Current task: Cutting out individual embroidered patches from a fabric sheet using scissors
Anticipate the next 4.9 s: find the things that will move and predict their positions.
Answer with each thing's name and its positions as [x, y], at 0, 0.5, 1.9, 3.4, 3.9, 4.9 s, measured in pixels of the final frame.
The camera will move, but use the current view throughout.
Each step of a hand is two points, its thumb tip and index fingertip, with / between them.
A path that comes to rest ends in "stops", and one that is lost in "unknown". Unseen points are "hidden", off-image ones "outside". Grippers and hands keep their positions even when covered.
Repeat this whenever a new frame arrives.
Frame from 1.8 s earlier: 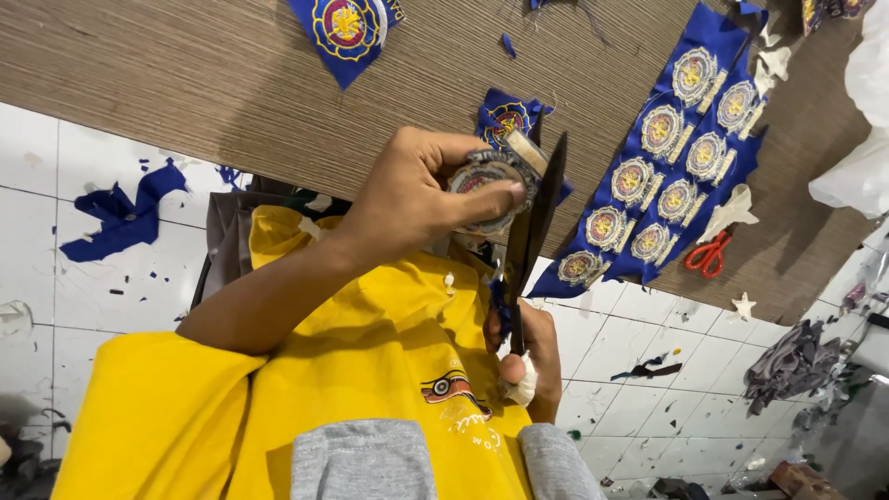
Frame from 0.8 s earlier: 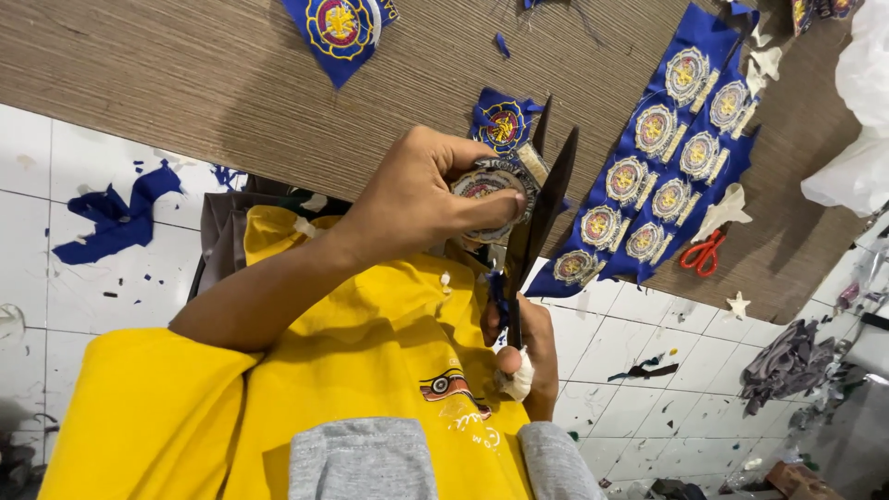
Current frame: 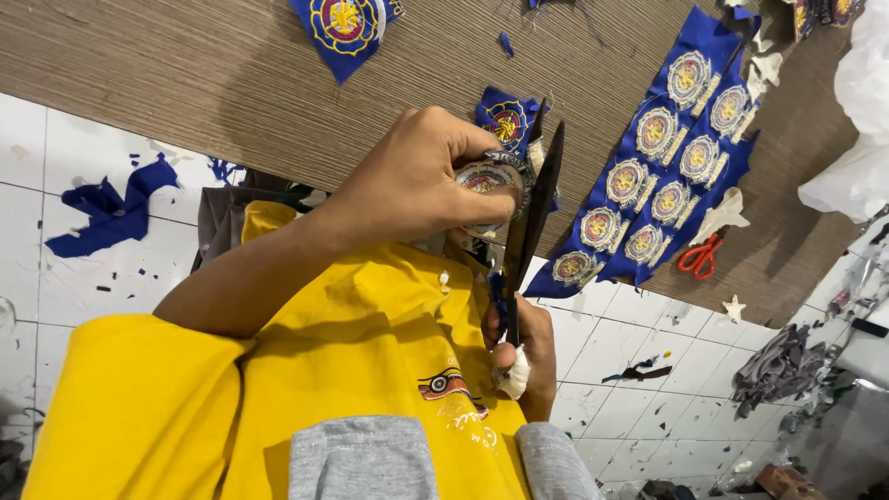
trimmed round embroidered patch: [490, 186] [490, 177] [497, 223] [499, 223] [498, 206] [474, 156]
left hand: [507, 200]/[464, 202] [504, 188]/[458, 187] [529, 186]/[526, 185] [534, 190]/[534, 182] [523, 186]/[546, 172] [499, 167]/[497, 133]
right hand: [511, 359]/[494, 330] [516, 362]/[486, 332] [513, 361]/[481, 327] [515, 361]/[484, 333] [507, 327]/[494, 323] [533, 363]/[489, 334]

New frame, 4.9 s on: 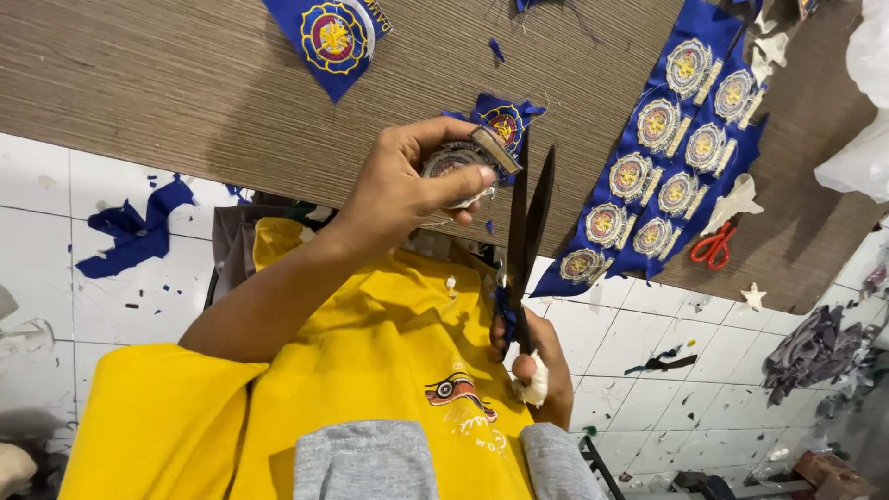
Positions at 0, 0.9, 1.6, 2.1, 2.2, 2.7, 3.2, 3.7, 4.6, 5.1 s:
large black tailor scissors: [518, 267] [653, 188] [667, 189] [663, 187] [655, 177] [650, 183] [621, 198] [515, 280] [522, 264] [524, 263]
trimmed round embroidered patch: [467, 167] [497, 200] [494, 219] [499, 222] [500, 220] [486, 214] [480, 194] [486, 170] [489, 179] [485, 178]
left hand: [492, 177]/[488, 143] [514, 221]/[522, 161] [509, 240]/[525, 144] [500, 223]/[496, 200] [503, 221]/[499, 202] [507, 242]/[496, 171] [500, 221]/[476, 140] [518, 195]/[467, 136] [523, 206]/[472, 149] [515, 207]/[473, 148]
right hand: [537, 368]/[496, 338] [560, 248]/[560, 254] [537, 245]/[570, 250] [542, 238]/[559, 246] [545, 237]/[560, 244] [533, 231]/[556, 238] [555, 281]/[541, 262] [538, 381]/[500, 343] [532, 367]/[506, 337] [531, 367]/[511, 340]

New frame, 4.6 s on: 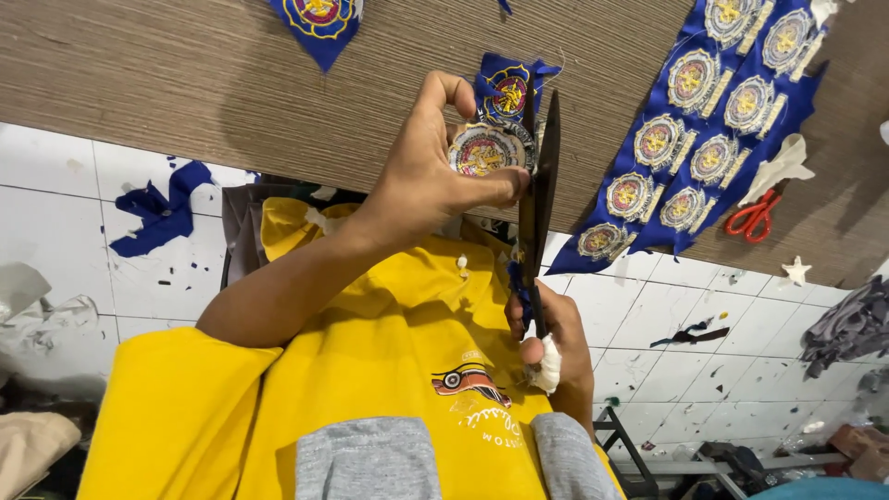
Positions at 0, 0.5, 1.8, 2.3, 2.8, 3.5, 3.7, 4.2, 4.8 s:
large black tailor scissors: [532, 243] [533, 242] [679, 214] [698, 160] [698, 168] [589, 249] [590, 249] [615, 242] [717, 191]
trimmed round embroidered patch: [489, 151] [485, 150] [500, 156] [512, 188] [507, 181] [494, 165] [493, 165] [499, 157] [524, 239]
left hand: [528, 180]/[469, 117] [519, 181]/[471, 117] [520, 165]/[497, 136] [534, 197]/[535, 140] [527, 188]/[543, 149] [516, 151]/[523, 161] [515, 152]/[529, 148] [515, 174]/[519, 158] [539, 267]/[536, 233]
right hand: [540, 354]/[516, 319] [538, 354]/[521, 323] [573, 268]/[585, 273] [553, 197]/[584, 214] [653, 222]/[606, 226] [547, 311]/[608, 328] [546, 311]/[608, 327] [555, 301]/[587, 301] [562, 246]/[601, 260]

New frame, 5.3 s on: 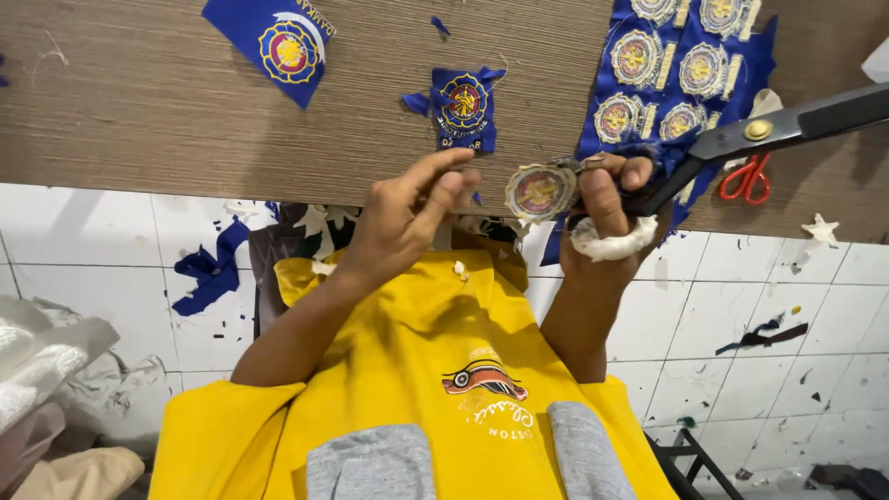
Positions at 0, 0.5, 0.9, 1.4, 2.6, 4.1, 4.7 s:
large black tailor scissors: [757, 132] [645, 155] [574, 179] [569, 229] [598, 224] [604, 96] [617, 67]
trimmed round embroidered patch: [545, 192] [489, 177] [435, 147] [431, 130] [428, 137] [455, 182] [472, 163]
left hand: [461, 178]/[478, 157] [480, 200]/[492, 177] [439, 163]/[440, 150] [405, 133]/[435, 130] [389, 143]/[422, 136] [459, 210]/[465, 205] [442, 197]/[436, 138]
right hand: [584, 174]/[621, 187] [490, 210]/[526, 217] [535, 303]/[536, 269] [533, 297]/[576, 285] [593, 271]/[671, 290] [484, 178]/[523, 184] [503, 157]/[531, 165]

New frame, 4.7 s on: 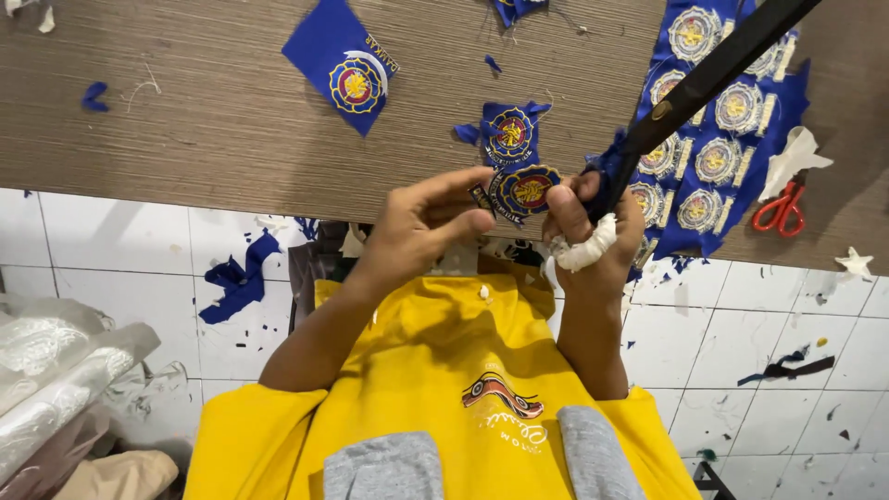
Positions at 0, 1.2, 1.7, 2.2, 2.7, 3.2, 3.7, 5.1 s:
large black tailor scissors: [667, 111] [670, 190] [666, 152] [594, 204] [566, 195] [578, 193] [590, 195] [659, 165]
trimmed round embroidered patch: [522, 192] [506, 217] [485, 129] [527, 9] outside outside outside hidden
untrimmed blue patch, white backing showing: outside outside outside outside outside [491, 30] [432, 70] [507, 166]
untrimmed blue patch with yellow emblem: [513, 10] [513, 10] [513, 10] hidden hidden hidden [513, 51] [483, 72]
left hand: [496, 223]/[492, 169] [483, 190]/[451, 177] [474, 130]/[426, 110] [499, 26]/[453, 20] outside [497, 62]/[506, 22] [469, 43]/[475, 47] [518, 194]/[519, 202]
right hand: [553, 187]/[579, 196] [521, 242]/[551, 246] [605, 205]/[606, 210] [561, 255]/[564, 262] [541, 255]/[548, 263] [551, 250]/[559, 260] [546, 249]/[548, 260] [539, 224]/[567, 227]

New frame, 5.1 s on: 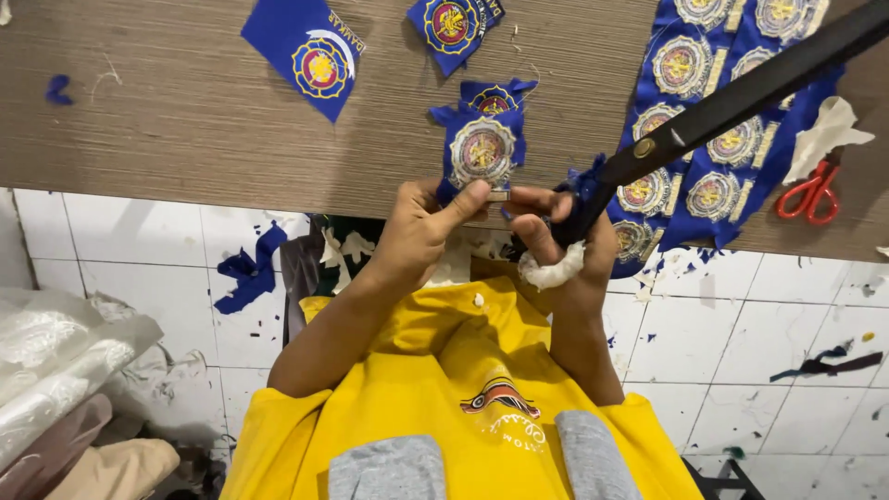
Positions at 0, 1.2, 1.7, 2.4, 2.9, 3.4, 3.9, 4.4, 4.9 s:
large black tailor scissors: [650, 144] [543, 244] [544, 240] [514, 259] [508, 257] [508, 256] [509, 253] [511, 254] [504, 256]
untrimmed blue patch, white backing showing: [482, 150] [450, 151] [454, 141] [465, 149] [460, 165] [471, 169] [468, 171] [470, 171] [461, 173]
left hand: [490, 181]/[493, 190] [465, 191]/[456, 161] [450, 178]/[433, 131] [439, 189]/[410, 119] [448, 204]/[393, 145] [453, 208]/[394, 154] [458, 208]/[397, 155] [461, 211]/[397, 155] [453, 208]/[389, 157]
right hand: [517, 214]/[549, 217] [564, 350]/[538, 314] [559, 340]/[536, 312] [554, 349]/[530, 327] [547, 346]/[532, 327] [547, 347]/[523, 322] [546, 346]/[526, 325] [541, 346]/[528, 326] [525, 346]/[517, 330]

